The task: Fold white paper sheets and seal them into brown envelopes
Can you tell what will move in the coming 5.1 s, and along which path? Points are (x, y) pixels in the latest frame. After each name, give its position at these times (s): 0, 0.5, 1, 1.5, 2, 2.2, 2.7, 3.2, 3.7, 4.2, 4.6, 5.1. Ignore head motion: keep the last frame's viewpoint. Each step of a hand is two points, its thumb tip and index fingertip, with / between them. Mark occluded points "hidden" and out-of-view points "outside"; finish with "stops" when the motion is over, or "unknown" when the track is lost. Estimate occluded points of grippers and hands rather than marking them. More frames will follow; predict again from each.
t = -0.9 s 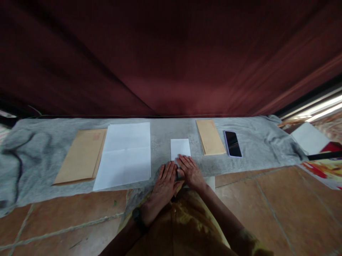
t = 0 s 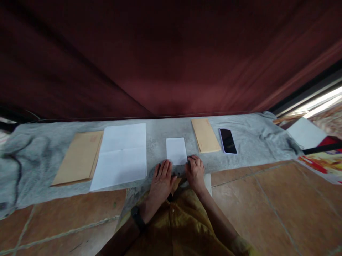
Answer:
left hand: (174, 176)/(173, 163) (173, 166)/(174, 156) (165, 154)/(165, 153) (163, 158)/(160, 152) (161, 159)/(161, 151) (162, 160)/(163, 154) (172, 177)/(173, 163) (168, 176)/(167, 162) (171, 161)/(169, 148) (169, 161)/(169, 149) (168, 161)/(165, 150) (166, 162)/(163, 150)
right hand: (188, 165)/(187, 158) (183, 160)/(183, 158) (191, 156)/(192, 150) (187, 157)/(187, 152) (187, 159)/(187, 155) (188, 159)/(187, 154) (188, 159)/(187, 153) (172, 175)/(171, 162) (175, 174)/(173, 162) (169, 159)/(168, 149) (176, 158)/(176, 148) (184, 159)/(183, 149)

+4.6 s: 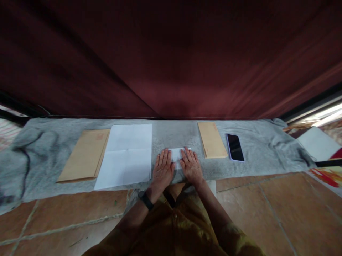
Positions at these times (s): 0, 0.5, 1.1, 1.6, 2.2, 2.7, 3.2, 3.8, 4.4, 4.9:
left hand: (172, 164)/(170, 152) (170, 165)/(169, 153) (172, 175)/(170, 161) (175, 183)/(173, 168) (189, 183)/(187, 168) (182, 184)/(184, 170) (173, 185)/(174, 170) (172, 184)/(174, 170) (172, 183)/(174, 170) (175, 175)/(175, 166)
right hand: (181, 162)/(181, 151) (189, 163)/(188, 153) (190, 163)/(189, 153) (190, 163)/(189, 153) (190, 163)/(189, 153) (181, 174)/(179, 163) (188, 176)/(186, 165) (174, 177)/(172, 166) (187, 173)/(186, 162) (186, 171)/(185, 160)

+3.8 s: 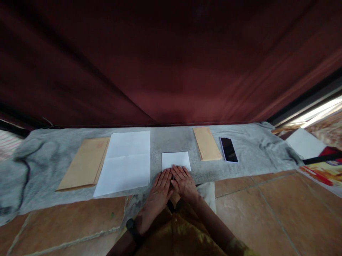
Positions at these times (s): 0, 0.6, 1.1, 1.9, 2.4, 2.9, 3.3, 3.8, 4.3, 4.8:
left hand: (170, 188)/(172, 174) (170, 188)/(172, 174) (173, 178)/(173, 170) (160, 159)/(159, 148) (173, 181)/(175, 168) (174, 182)/(175, 169) (171, 184)/(168, 170) (172, 171)/(168, 159) (173, 177)/(174, 165) (175, 185)/(177, 170)
right hand: (172, 181)/(170, 170) (184, 176)/(183, 165) (184, 174)/(182, 163) (176, 170)/(174, 161) (183, 169)/(181, 160) (178, 177)/(176, 166) (185, 179)/(184, 167) (186, 179)/(185, 167) (187, 178)/(185, 167) (178, 183)/(177, 171)

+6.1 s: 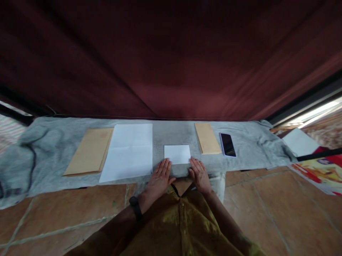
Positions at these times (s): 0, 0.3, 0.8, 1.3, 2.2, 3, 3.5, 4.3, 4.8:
left hand: (173, 177)/(171, 163) (169, 169)/(171, 161) (169, 165)/(174, 158) (167, 163)/(172, 156) (177, 159)/(176, 159) (174, 158)/(170, 157) (171, 158)/(169, 155) (176, 172)/(173, 160) (175, 152)/(172, 142)
right hand: (191, 171)/(189, 160) (191, 170)/(189, 160) (191, 170)/(189, 159) (193, 167)/(192, 157) (189, 159)/(187, 161) (181, 165)/(178, 156) (178, 170)/(175, 160) (187, 172)/(182, 162) (186, 171)/(182, 161)

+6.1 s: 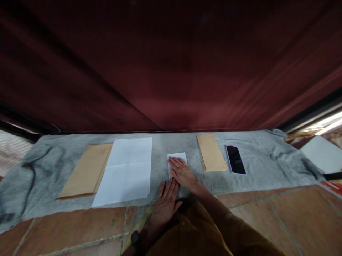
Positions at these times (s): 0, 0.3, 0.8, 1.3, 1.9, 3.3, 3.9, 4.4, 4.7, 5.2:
left hand: (180, 201)/(180, 185) (179, 200)/(179, 184) (177, 200)/(174, 183) (181, 198)/(178, 181) (176, 188)/(175, 173) (174, 171)/(173, 160) (179, 199)/(179, 182) (181, 202)/(176, 187) (181, 200)/(176, 188) (181, 199)/(178, 184)
right hand: (171, 170)/(167, 162) (175, 173)/(172, 166) (190, 192)/(186, 180) (192, 193)/(188, 181) (187, 195)/(183, 182) (188, 195)/(184, 182) (186, 194)/(182, 181) (172, 186)/(170, 176) (171, 181)/(168, 172) (169, 169)/(167, 160)

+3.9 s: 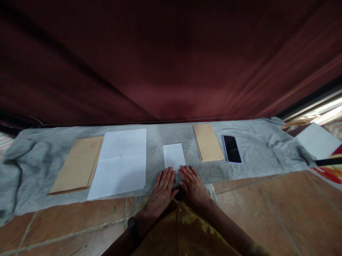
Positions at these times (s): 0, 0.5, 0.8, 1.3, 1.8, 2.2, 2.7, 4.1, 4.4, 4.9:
left hand: (175, 188)/(175, 173) (177, 191)/(172, 178) (177, 190)/(172, 178) (176, 189)/(173, 175) (177, 185)/(175, 171) (174, 182)/(175, 171) (172, 183)/(175, 174) (179, 186)/(173, 169) (181, 182)/(172, 166) (179, 166)/(169, 154)
right hand: (181, 184)/(178, 172) (168, 177)/(165, 168) (167, 172)/(163, 163) (165, 161)/(162, 152) (167, 158)/(166, 149) (174, 159)/(174, 148) (177, 176)/(176, 164) (184, 185)/(181, 172) stops

